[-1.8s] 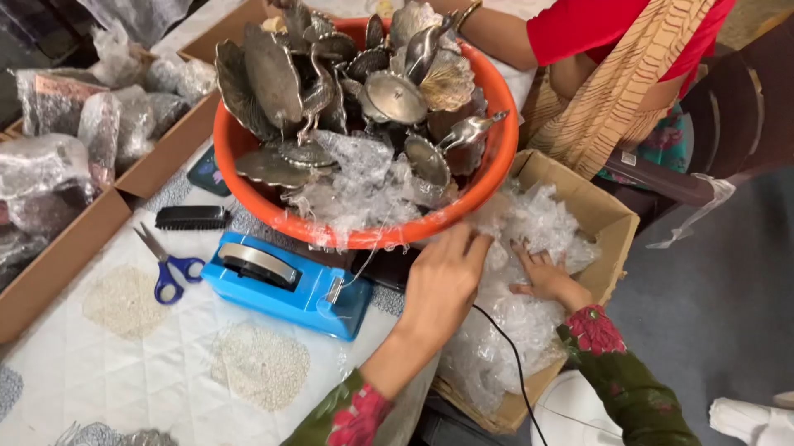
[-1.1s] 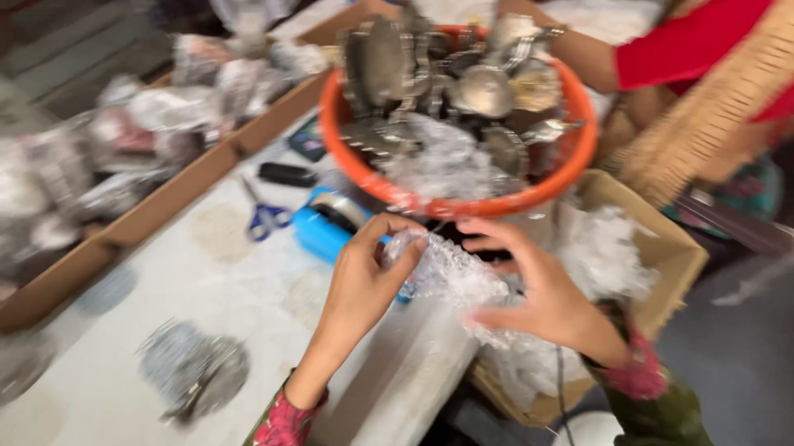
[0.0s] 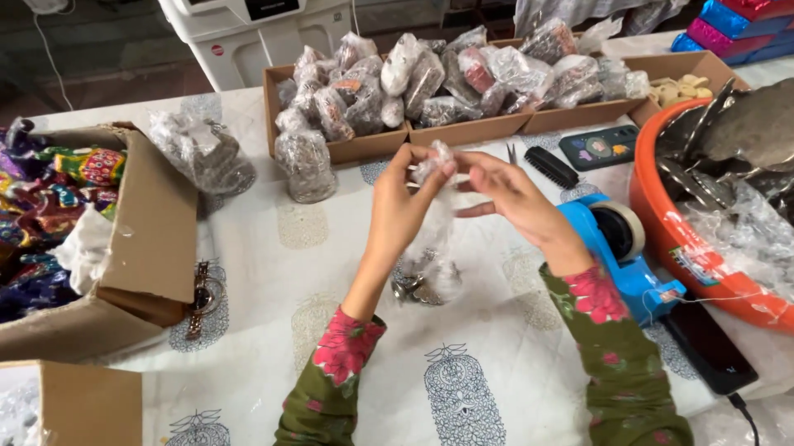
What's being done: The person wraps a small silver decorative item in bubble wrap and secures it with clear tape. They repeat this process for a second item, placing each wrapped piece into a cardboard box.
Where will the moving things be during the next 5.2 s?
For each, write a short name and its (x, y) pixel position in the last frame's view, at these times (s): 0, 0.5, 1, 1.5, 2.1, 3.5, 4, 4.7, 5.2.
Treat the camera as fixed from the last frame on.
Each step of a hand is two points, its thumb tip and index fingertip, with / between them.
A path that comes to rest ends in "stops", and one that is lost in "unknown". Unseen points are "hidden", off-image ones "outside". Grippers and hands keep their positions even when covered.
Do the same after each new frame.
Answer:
small crumpled bubble wrap piece: (434, 217) outside hidden hidden hidden hidden hidden hidden hidden
clear bubble wrap sheet: hidden hidden hidden hidden outside (704, 314) (677, 275) (596, 173) (618, 196)
left hand: (451, 167)/(438, 161) (555, 278)/(559, 255) (579, 352)/(583, 338) (586, 342)/(590, 335) (592, 342)/(595, 338) (701, 309)/(694, 294) (659, 255)/(655, 244) (587, 167)/(580, 150) (611, 195)/(605, 152)
right hand: (471, 172)/(451, 164) outside outside/(668, 425) outside outside outside outside (658, 415)/(659, 410) (705, 443)/(703, 439)

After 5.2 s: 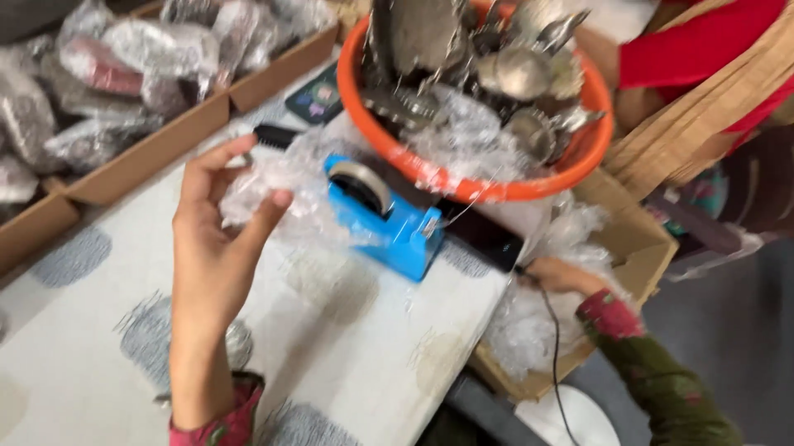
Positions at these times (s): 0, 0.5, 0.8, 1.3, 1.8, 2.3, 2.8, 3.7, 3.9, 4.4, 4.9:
clear bubble wrap sheet: (295, 192) (286, 207) (288, 216) (116, 220) (44, 241) outside (8, 318) (43, 323) (31, 373) (21, 340) outside
left hand: (285, 197)/(247, 149) (292, 210)/(261, 161) (291, 217)/(269, 172) (153, 244)/(81, 200) outside outside outside outside outside outside outside
right hand: (528, 285)/(525, 282) (564, 282)/(524, 262) (589, 271)/(569, 270) (168, 318)/(143, 200) (57, 224)/outside outside (12, 287)/outside outside outside (45, 285)/(13, 236) (2, 322)/outside

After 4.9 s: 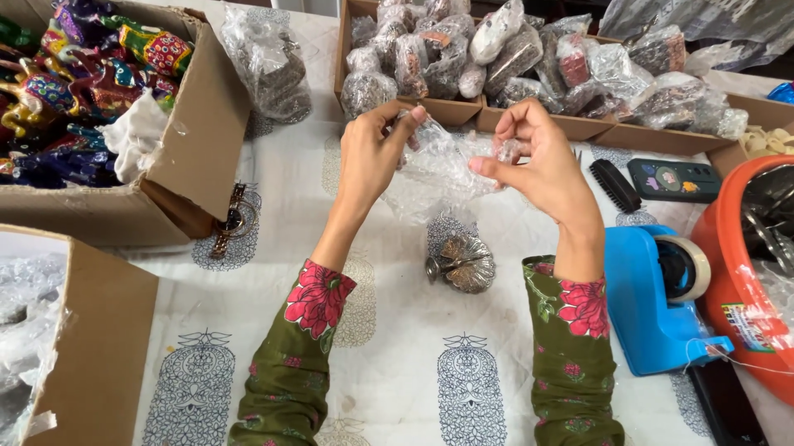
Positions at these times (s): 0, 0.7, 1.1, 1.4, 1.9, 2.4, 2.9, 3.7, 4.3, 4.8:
clear bubble wrap sheet: (440, 171) (454, 163) (461, 142) (471, 163) (428, 242) (411, 181) (403, 199) (475, 209) (484, 217) (472, 208)
left hand: (423, 109)/(421, 116) (422, 100)/(421, 104) (373, 108)/(376, 112) (373, 164)/(377, 157) (440, 180)/(433, 147) (345, 89)/(333, 86) (343, 105)/(324, 100) (379, 117)/(357, 99) (480, 172)/(469, 140) (468, 149)/(453, 106)
right hand: (474, 164)/(500, 133) (501, 127)/(525, 115) (548, 108)/(575, 98) (569, 90)/(588, 92) (433, 152)/(436, 135) (493, 162)/(495, 160) (477, 187)/(485, 193) (506, 143)/(507, 146) (511, 158)/(520, 118) (480, 182)/(483, 140)

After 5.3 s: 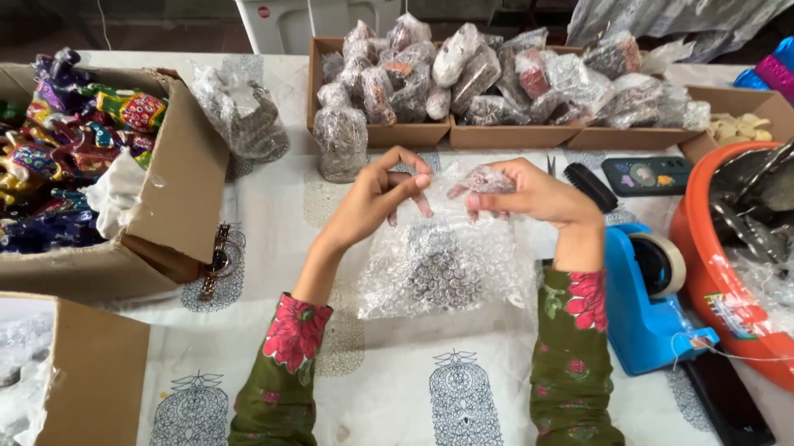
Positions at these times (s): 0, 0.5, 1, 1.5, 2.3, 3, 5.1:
clear bubble wrap sheet: (444, 248) (449, 228) (451, 233) (494, 207) (489, 202) (478, 248) (411, 246)
left hand: (427, 185)/(427, 172) (422, 166)/(403, 146) (427, 172)/(420, 168) (144, 149)/(134, 146) (98, 213)/(106, 189) (467, 227)/(458, 173) (410, 191)/(409, 172)
right hand: (472, 211)/(456, 199) (448, 174)/(443, 169) (451, 181)/(451, 177) (494, 161)/(494, 164) (484, 165)/(480, 165) (478, 183)/(468, 168) (752, 160)/(743, 92)

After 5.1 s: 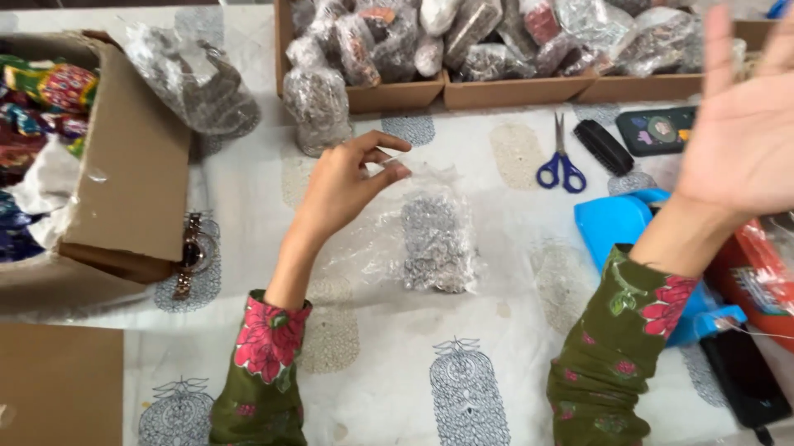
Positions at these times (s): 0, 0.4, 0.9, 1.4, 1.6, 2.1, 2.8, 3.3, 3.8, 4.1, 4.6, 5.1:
clear bubble wrap sheet: (409, 229) (409, 228) (414, 222) (413, 213) (417, 214) (403, 227) (434, 235) (429, 244) (432, 262) (435, 257) (418, 246) (463, 205)
left hand: (406, 166)/(403, 143) (405, 156)/(398, 129) (362, 147)/(358, 135) (349, 148)/(330, 116) (340, 146)/(308, 116) (350, 142)/(342, 113) (381, 159)/(364, 145) (387, 171)/(379, 150) (388, 165)/(376, 136) (373, 164)/(363, 152) (359, 156)/(355, 150) (61, 178)/(40, 169)
right hand: outside (438, 169)/(437, 131) (460, 143)/(459, 130) (478, 123)/(492, 107) (485, 127)/(502, 110) (463, 116)/(488, 61) (439, 144)/(437, 135) (431, 147)/(434, 140) (416, 162)/(420, 154) (406, 158)/(410, 153) (402, 149)/(408, 146) (466, 127)/(469, 123)

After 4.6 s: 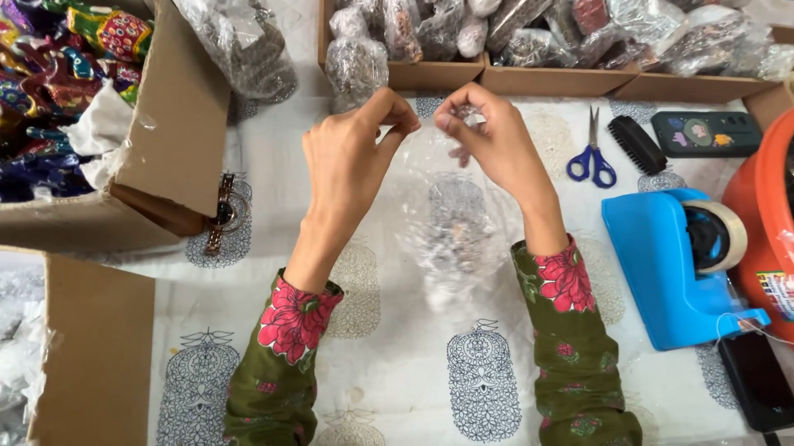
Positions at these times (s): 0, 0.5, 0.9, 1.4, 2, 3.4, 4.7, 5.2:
clear bubble wrap sheet: (449, 217) (493, 184) (487, 192) (482, 189) (487, 192) (463, 250) (461, 229) (484, 237)
left hand: (401, 119)/(400, 111) (118, 110)/(100, 99) (117, 130)/(84, 116) (104, 132)/(67, 113) (120, 133)/(67, 119) (457, 161)/(449, 145) (512, 128)/(532, 115) (438, 86)/(447, 77)
right hand: (440, 119)/(444, 119) (503, 103)/(507, 100) (491, 116)/(494, 112) (485, 119)/(489, 114) (492, 117)/(497, 117) (454, 173)/(448, 122) (475, 147)/(471, 131) (487, 149)/(472, 134)

